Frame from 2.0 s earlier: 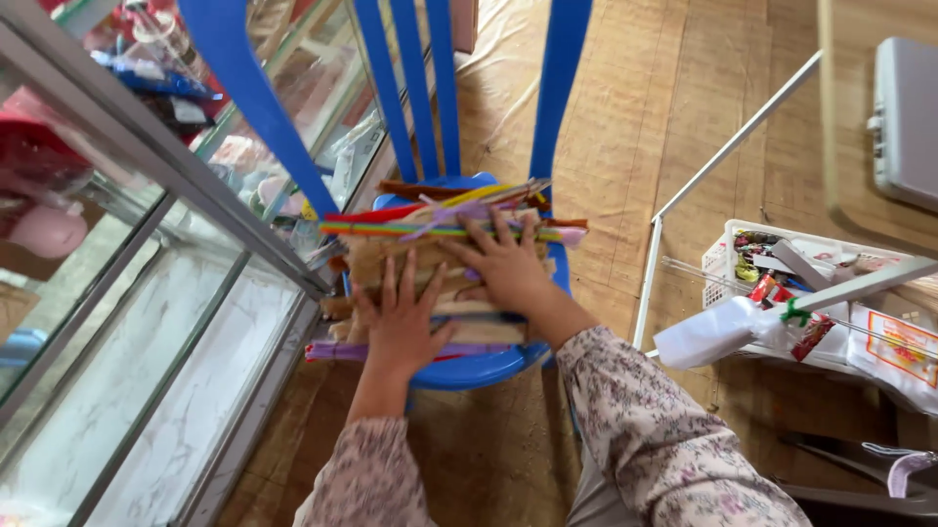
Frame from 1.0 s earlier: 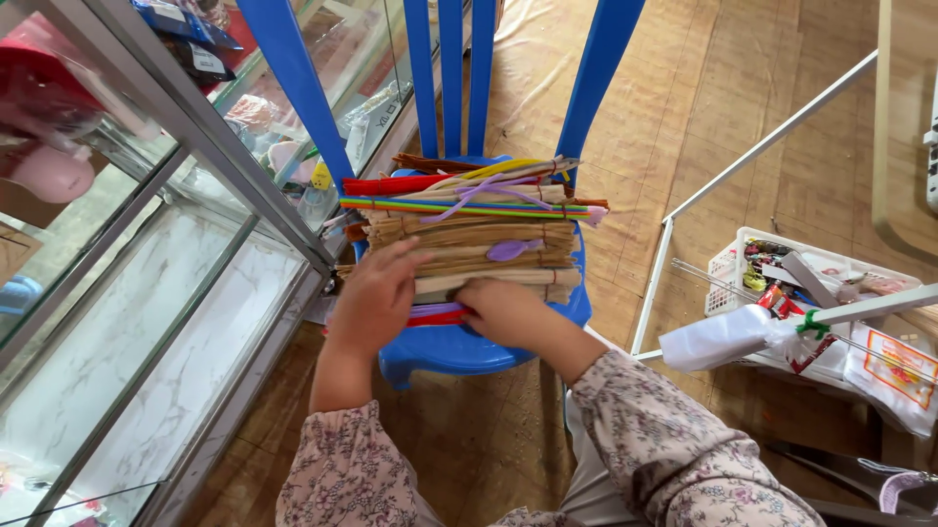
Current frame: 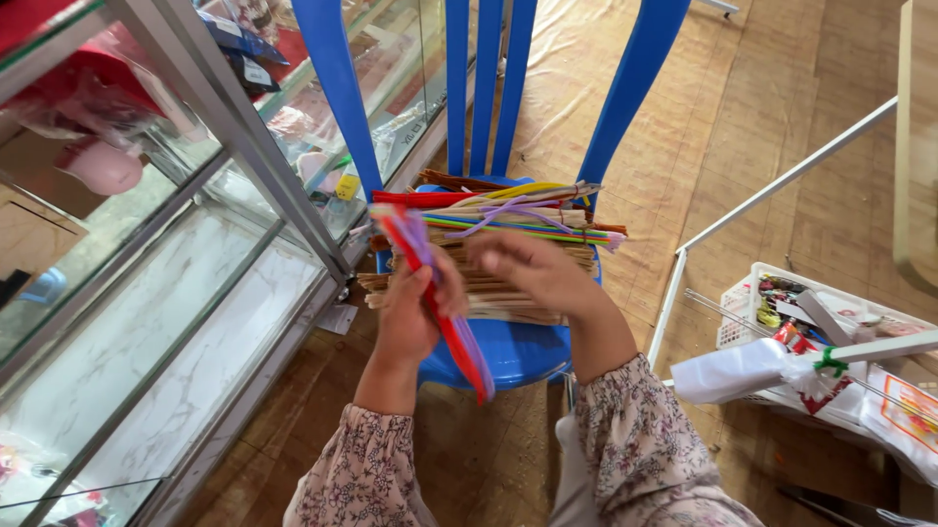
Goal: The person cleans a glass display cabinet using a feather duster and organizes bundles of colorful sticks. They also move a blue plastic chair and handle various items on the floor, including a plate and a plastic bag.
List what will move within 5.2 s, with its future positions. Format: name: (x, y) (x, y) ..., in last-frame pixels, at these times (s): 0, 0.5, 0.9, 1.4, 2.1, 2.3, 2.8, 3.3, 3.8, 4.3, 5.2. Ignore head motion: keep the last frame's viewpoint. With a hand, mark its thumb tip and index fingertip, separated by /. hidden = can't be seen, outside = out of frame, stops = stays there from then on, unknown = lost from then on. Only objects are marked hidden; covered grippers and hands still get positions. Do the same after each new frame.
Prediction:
red, purple and cream pipe cleaner bundle: (437, 300) (484, 297) (458, 300) (422, 256) (355, 206) (347, 204) (409, 213) (365, 209) (378, 207) (499, 259) (495, 274)
left hand: (421, 268)/(442, 269) (489, 279)/(503, 287) (457, 265)/(468, 257) (389, 248)/(405, 232) (401, 233)/(409, 228) (402, 230)/(409, 232) (442, 249)/(443, 240) (413, 235)/(419, 235) (428, 239)/(433, 240) (508, 280)/(491, 278) (498, 288)/(487, 286)
right hand: (486, 262)/(470, 250) (515, 216)/(503, 209) (467, 260)/(456, 247) (448, 284)/(440, 287) (443, 308)/(432, 300) (450, 307)/(441, 294) (451, 293)/(451, 281) (441, 298)/(442, 304) (452, 307)/(449, 322) (541, 213)/(539, 194) (568, 199)/(547, 176)

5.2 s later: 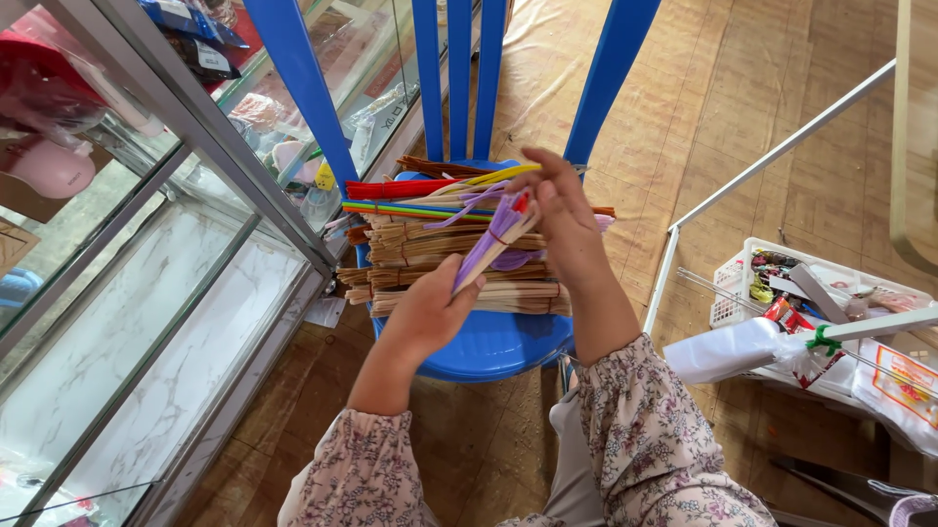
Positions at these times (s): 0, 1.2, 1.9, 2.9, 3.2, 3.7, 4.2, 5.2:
red, purple and cream pipe cleaner bundle: (472, 268) (467, 262) (435, 280) (442, 287) (444, 286) (449, 277) (447, 270) (436, 291)
left hand: (480, 280)/(470, 277) (448, 291)/(442, 269) (449, 292)/(436, 266) (464, 260)/(459, 260) (464, 260)/(468, 252) (472, 256)/(468, 244) (471, 256)/(455, 256) (450, 254)/(457, 236)
right hand: (548, 185)/(526, 160) (554, 195)/(546, 192) (496, 230)/(487, 224) (472, 227)/(475, 221) (467, 230)/(472, 226) (476, 236)/(475, 221) (478, 214)/(482, 206) (462, 243)/(463, 229)

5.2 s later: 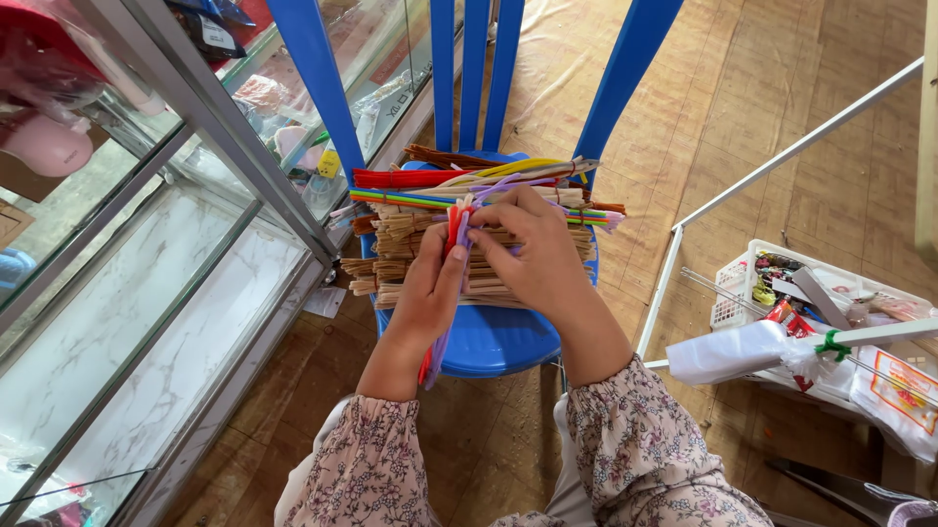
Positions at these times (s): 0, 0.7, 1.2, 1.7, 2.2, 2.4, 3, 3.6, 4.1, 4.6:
red, purple and cream pipe cleaner bundle: (446, 285) (450, 291) (454, 287) (459, 293) (455, 294) (455, 299) (456, 302) (448, 300) (446, 303) (444, 306)
left hand: (459, 248)/(467, 229) (460, 255)/(475, 217) (456, 249)/(472, 215) (464, 245)/(478, 215) (464, 251)/(479, 237) (473, 258)/(486, 242) (471, 261)/(483, 255) (466, 256)/(481, 238) (466, 257)/(480, 240) (467, 257)/(480, 252)
right hand: (474, 236)/(476, 222) (482, 227)/(487, 219) (495, 214)/(501, 193) (480, 229)/(476, 213) (476, 243)/(478, 232) (476, 238)/(482, 229) (486, 229)/(478, 209) (480, 233)/(477, 216) stops

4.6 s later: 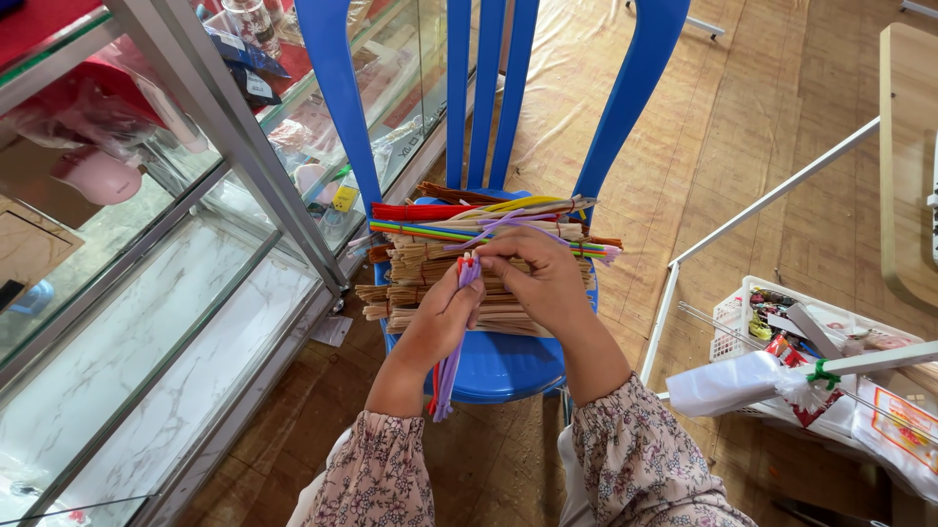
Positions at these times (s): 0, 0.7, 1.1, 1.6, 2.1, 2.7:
red, purple and cream pipe cleaner bundle: (454, 329) (418, 335) (417, 335) (443, 297) (487, 295) (527, 262)
left hand: (476, 284)/(488, 280) (451, 280)/(457, 250) (450, 284)/(463, 262) (459, 286)/(467, 257) (494, 322)/(489, 301) (445, 297)/(453, 302)
right hand: (485, 263)/(483, 250) (454, 281)/(435, 251) (445, 278)/(427, 245) (448, 276)/(455, 219) (553, 216)/(537, 200) (678, 184)/(667, 164)

